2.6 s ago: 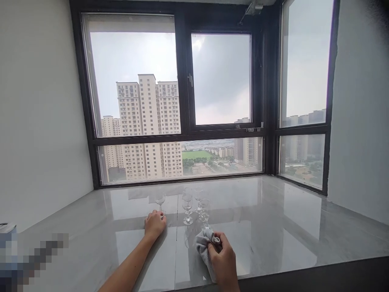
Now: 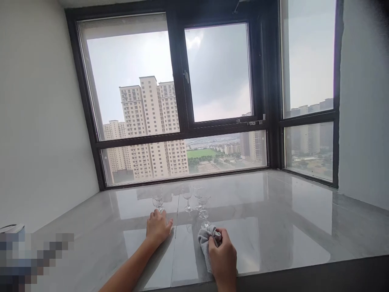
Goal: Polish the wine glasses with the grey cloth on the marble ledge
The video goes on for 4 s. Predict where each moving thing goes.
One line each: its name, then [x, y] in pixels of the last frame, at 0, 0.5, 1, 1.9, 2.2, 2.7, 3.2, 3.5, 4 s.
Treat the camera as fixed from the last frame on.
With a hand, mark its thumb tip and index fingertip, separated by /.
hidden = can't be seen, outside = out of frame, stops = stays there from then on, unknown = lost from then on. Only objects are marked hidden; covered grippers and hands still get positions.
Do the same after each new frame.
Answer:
grey cloth: [206, 241] [213, 236] stops
clear wine glass: [204, 217] [187, 218] [170, 219] [152, 215] [150, 219] stops
clear wine glass: [202, 204] [202, 204] [202, 204] [202, 204] [202, 204] [202, 205] [200, 204] [199, 202] [175, 204]
right hand: [212, 235]/[213, 232] [221, 234]/[222, 231] stops

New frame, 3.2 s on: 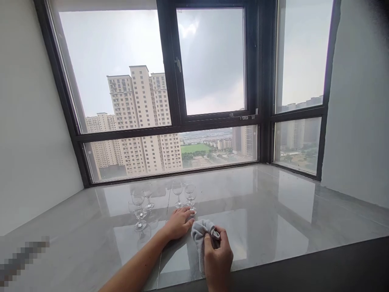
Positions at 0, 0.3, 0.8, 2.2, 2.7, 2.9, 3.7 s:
clear wine glass: [191, 200] [190, 198] [165, 201] [157, 196] stops
clear wine glass: [178, 195] [178, 195] [178, 195] [178, 195] [178, 195] [178, 195] [159, 202]
left hand: [194, 221]/[197, 213] [194, 222]/[196, 210] [170, 209]/[170, 213] [166, 214]/[161, 207] [164, 218]/[163, 215] [177, 218]/[179, 210] [169, 220]/[165, 212]

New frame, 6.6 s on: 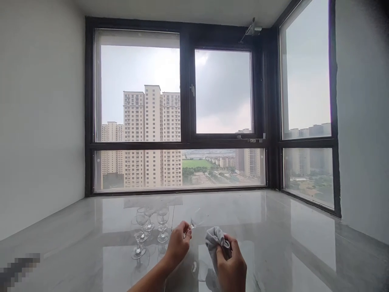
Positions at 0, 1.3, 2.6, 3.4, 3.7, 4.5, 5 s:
grey cloth: [215, 243] [212, 240] [209, 244] [228, 239] [230, 239] [248, 241] [243, 241]
clear wine glass: [194, 221] [200, 234] [189, 220] [195, 233] [198, 232] [212, 216] [212, 216]
left hand: [190, 229]/[191, 231] [201, 238]/[199, 242] [193, 226]/[191, 231] [198, 239]/[195, 240] [197, 243]/[195, 241] [206, 235]/[209, 233] [165, 222]/[155, 219]
right hand: [219, 243]/[221, 237] [217, 238]/[216, 234] [211, 238]/[212, 236] [232, 232]/[236, 232] [234, 232]/[237, 231] [251, 234]/[254, 234] [246, 235]/[250, 234]

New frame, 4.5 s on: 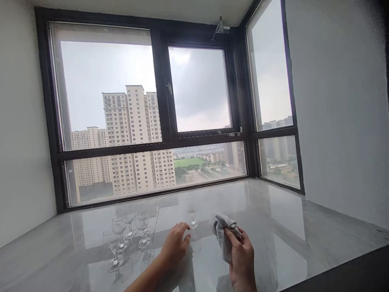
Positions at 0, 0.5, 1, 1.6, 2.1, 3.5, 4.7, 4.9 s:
grey cloth: [224, 232] [219, 232] [218, 234] [197, 238] [212, 236] [212, 236] [185, 249] [171, 254]
clear wine glass: [142, 230] [141, 228] [174, 221] [187, 235] [191, 237] [181, 236] [189, 225] [191, 222]
left hand: [188, 234]/[191, 231] [146, 228]/[135, 226] [174, 231]/[172, 219] [182, 245]/[186, 234] [185, 247]/[188, 240] [183, 240]/[183, 239] unknown
right hand: [225, 225]/[230, 224] [221, 226]/[226, 225] [220, 227]/[224, 226] [200, 231]/[200, 227] [215, 230]/[218, 228] [217, 232]/[216, 224] [198, 259]/[185, 246] [189, 262]/[175, 249]

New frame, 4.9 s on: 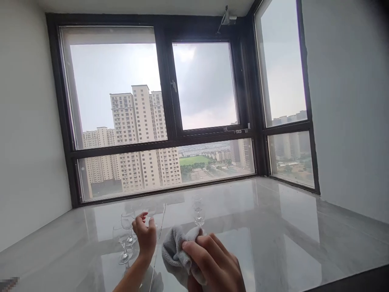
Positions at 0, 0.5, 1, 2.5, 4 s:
grey cloth: [179, 251] [206, 238] [211, 238] [218, 234] [223, 236]
clear wine glass: [151, 214] [151, 216] [159, 210] [191, 224] [193, 239]
left hand: [152, 218]/[149, 214] [157, 221]/[157, 219] [161, 221]/[160, 218] [188, 238]/[190, 241] [197, 243]/[194, 247]
right hand: [197, 261]/[183, 247] [215, 237]/[207, 226] [213, 239]/[214, 226] [219, 232]/[221, 226] [227, 235]/[227, 228]

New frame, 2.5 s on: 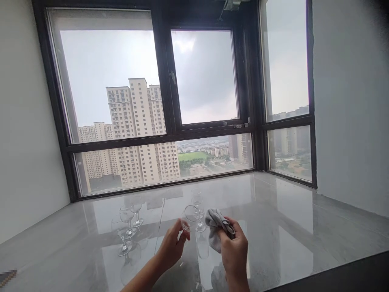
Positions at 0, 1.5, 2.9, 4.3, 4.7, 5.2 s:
grey cloth: [216, 226] [222, 228] [215, 229] [183, 235] [176, 264] [162, 257]
clear wine glass: [122, 237] [122, 237] [122, 237] [166, 239] [171, 238] [174, 237]
clear wine glass: [190, 217] [192, 231] [200, 226] stops
left hand: [187, 230]/[189, 233] [196, 235]/[193, 238] [191, 236]/[195, 227] [171, 248]/[169, 233] [169, 250]/[171, 235] [167, 255]/[170, 246]
right hand: [217, 224]/[220, 218] [226, 227]/[225, 220] [221, 229]/[219, 221] [192, 248]/[183, 238] [190, 283]/[178, 267] [174, 261]/[162, 260]

